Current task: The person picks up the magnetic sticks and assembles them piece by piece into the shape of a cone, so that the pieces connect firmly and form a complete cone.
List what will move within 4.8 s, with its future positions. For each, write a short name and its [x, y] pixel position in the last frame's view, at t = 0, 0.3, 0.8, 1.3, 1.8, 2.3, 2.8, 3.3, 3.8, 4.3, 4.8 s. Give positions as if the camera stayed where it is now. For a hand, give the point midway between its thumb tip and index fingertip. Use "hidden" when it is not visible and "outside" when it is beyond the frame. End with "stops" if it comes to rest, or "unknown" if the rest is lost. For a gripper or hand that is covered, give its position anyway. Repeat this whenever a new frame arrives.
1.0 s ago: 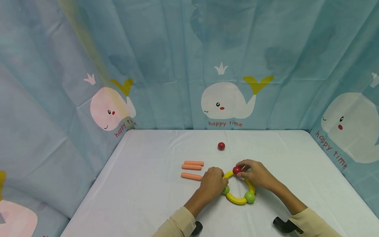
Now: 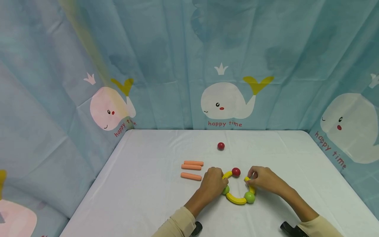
red magnetic ball: [236, 172] [236, 173] [236, 173] [236, 172] [238, 172] [240, 170] [241, 171] [247, 173] [249, 179] [246, 184] [243, 187]
green magnetic ball: [250, 197] [250, 194] [250, 194] [249, 193] [248, 195] [242, 192] [243, 192] [241, 192] [232, 192] [224, 188] [219, 185]
green magnetic ball: [226, 190] [226, 191] [226, 190] [226, 189] [225, 187] [222, 178] [222, 177] [225, 173] [228, 170] stops
curved yellow magnetic stick: [226, 175] [227, 176] [227, 175] [227, 175] [228, 174] [229, 170] [230, 169] [237, 169] [239, 171] [240, 173] [239, 175]
curved yellow magnetic stick: [250, 184] [249, 181] [247, 180] [248, 182] [248, 182] [247, 181] [247, 181] [250, 184] [245, 191] [236, 194] [230, 193]
curved yellow magnetic stick: [236, 200] [237, 199] [237, 199] [236, 199] [234, 197] [229, 191] [228, 190] [228, 186] [224, 182] [221, 177] [220, 173]
straight orange magnetic stick: [191, 176] [191, 176] [191, 176] [191, 176] [191, 176] [191, 176] [191, 176] [193, 177] [195, 174] [199, 164] [212, 159]
left hand: [222, 182] [222, 182] [221, 182] [222, 181] [222, 179] [220, 176] [214, 176] [194, 178] [191, 177] [198, 165] [211, 163]
right hand: [245, 183] [243, 179] [240, 179] [245, 184] [245, 191] [242, 184] [237, 172] [243, 175] [244, 181] [243, 188] [240, 192]

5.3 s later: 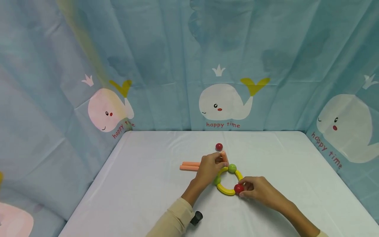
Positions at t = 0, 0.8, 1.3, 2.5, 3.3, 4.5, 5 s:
red magnetic ball: [239, 189] [235, 191] [234, 191] [234, 191] [228, 193] stops
green magnetic ball: [217, 180] hidden hidden [214, 177] [216, 173] stops
green magnetic ball: [232, 169] [234, 170] [233, 171] [233, 171] [238, 175] stops
curved yellow magnetic stick: [239, 175] [239, 177] [238, 177] [239, 180] [238, 189] stops
curved yellow magnetic stick: [225, 191] [222, 191] [222, 191] [222, 191] [218, 186] stops
straight orange magnetic stick: [225, 159] [232, 161] [232, 161] [232, 161] [237, 165] stops
straight orange magnetic stick: [189, 168] [189, 168] [189, 168] [189, 168] [189, 168] [202, 163] [216, 162]
left hand: [225, 162] [231, 164] [230, 165] [212, 182] [210, 177] [200, 166] [214, 163]
right hand: [236, 194] [233, 195] [232, 196] [236, 185] [235, 194] stops

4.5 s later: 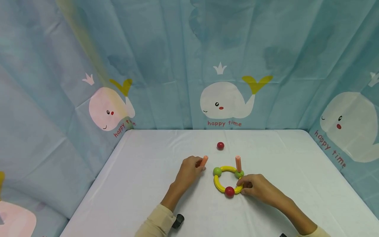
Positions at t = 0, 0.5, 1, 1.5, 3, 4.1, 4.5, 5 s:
red magnetic ball: [229, 192] [229, 192] [229, 192] [229, 192] [220, 187] [216, 176] [215, 175] [214, 174]
green magnetic ball: [217, 172] [217, 172] [217, 172] [217, 172] [224, 168] [232, 167] stops
green magnetic ball: [239, 174] [239, 174] [239, 174] [239, 174] [242, 183] [237, 188] [234, 190] [232, 190]
curved yellow magnetic stick: [239, 188] [239, 188] [239, 188] [239, 188] [232, 192] [223, 188] [221, 187] [219, 186]
curved yellow magnetic stick: [218, 185] [218, 185] [218, 185] [218, 185] [217, 173] [222, 167] stops
curved yellow magnetic stick: [229, 169] [229, 169] [229, 169] [229, 169] [234, 171] [242, 177] [241, 182] [239, 182]
straight orange magnetic stick: [239, 164] [239, 164] [239, 164] [239, 164] [242, 171] [240, 176] [237, 178] [235, 177]
straight orange magnetic stick: [203, 163] [216, 161] [218, 162] [218, 162] [225, 158] [235, 158] stops
left hand: [201, 165] [215, 162] [216, 164] [214, 183] [218, 189] [213, 178] [203, 168] [189, 165]
right hand: [236, 193] [235, 194] [235, 194] [241, 180] [240, 187] [238, 186] [235, 190] [233, 190]

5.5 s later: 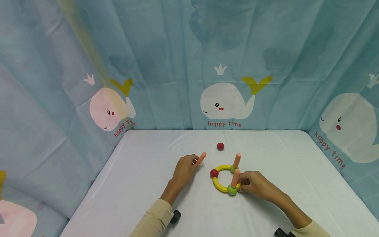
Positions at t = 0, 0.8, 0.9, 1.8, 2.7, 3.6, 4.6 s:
straight orange magnetic stick: [201, 159] [218, 163] stops
red magnetic ball: [220, 146] [220, 146] [220, 146] [220, 146] [220, 146] [221, 147] [239, 143]
left hand: [197, 164] [215, 167] [215, 167] [211, 177] stops
right hand: [233, 190] [233, 189] [232, 189] [240, 179] [228, 146] [217, 149] [236, 144]

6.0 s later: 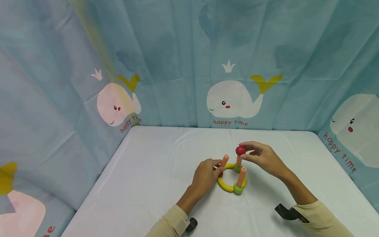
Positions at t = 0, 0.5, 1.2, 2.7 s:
red magnetic ball: [240, 151] [235, 153] [232, 154] [234, 157]
right hand: [238, 152] [231, 155] [234, 154] [234, 177]

